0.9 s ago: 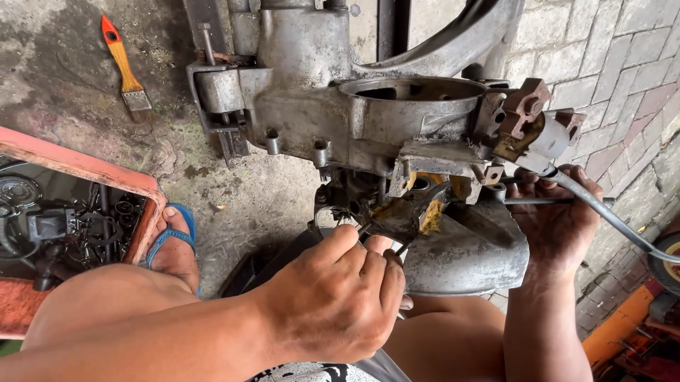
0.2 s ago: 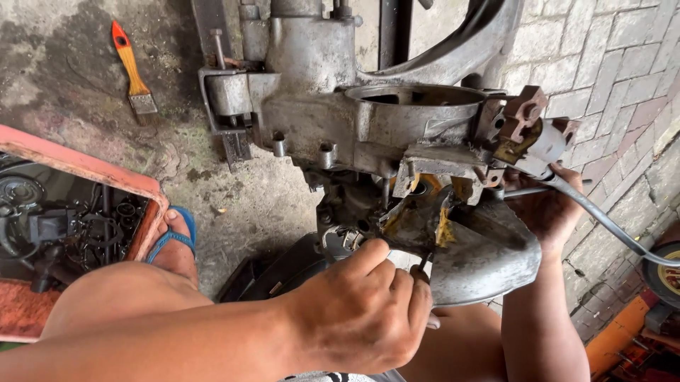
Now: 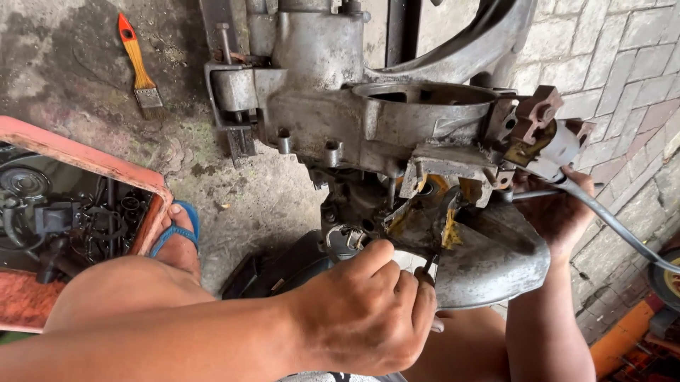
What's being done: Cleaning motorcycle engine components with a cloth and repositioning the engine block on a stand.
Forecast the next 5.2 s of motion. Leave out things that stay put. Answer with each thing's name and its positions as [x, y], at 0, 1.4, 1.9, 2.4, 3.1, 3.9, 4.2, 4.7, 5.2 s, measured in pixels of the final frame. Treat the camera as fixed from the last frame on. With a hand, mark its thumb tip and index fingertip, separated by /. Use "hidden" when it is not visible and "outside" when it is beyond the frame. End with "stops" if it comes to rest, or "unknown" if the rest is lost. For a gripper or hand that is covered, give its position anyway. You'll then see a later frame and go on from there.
grey metal crankcase half with long studs and yellow patches: [444, 236] [430, 232] [441, 266] [440, 255] [434, 226] [423, 218] [421, 216] [397, 222] [398, 233]
left hand: [437, 306]/[393, 305] [406, 273]/[396, 293] unknown
right hand: [578, 171]/[558, 167] [394, 174]/[413, 116] [67, 228]/[97, 224] [106, 283]/[113, 284] [545, 165]/[520, 157] [544, 183]/[523, 168] [539, 177]/[512, 182] [479, 201]/[470, 201] [481, 205]/[496, 192]

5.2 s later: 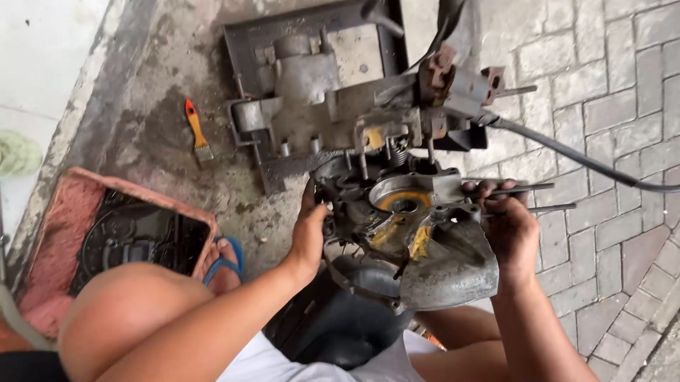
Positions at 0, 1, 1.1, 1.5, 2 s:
grey metal crankcase half with long studs and yellow patches: [409, 233] [416, 203] [416, 206] [420, 206] [407, 213]
left hand: [326, 212]/[310, 181] [326, 192]/[340, 192] [323, 193]/[338, 193] [326, 190]/[341, 191] [322, 184]/[332, 189]
right hand: [485, 199]/[497, 185] [503, 172]/[506, 156] [504, 174]/[505, 159] [499, 185]/[506, 169] [506, 189]/[508, 175]

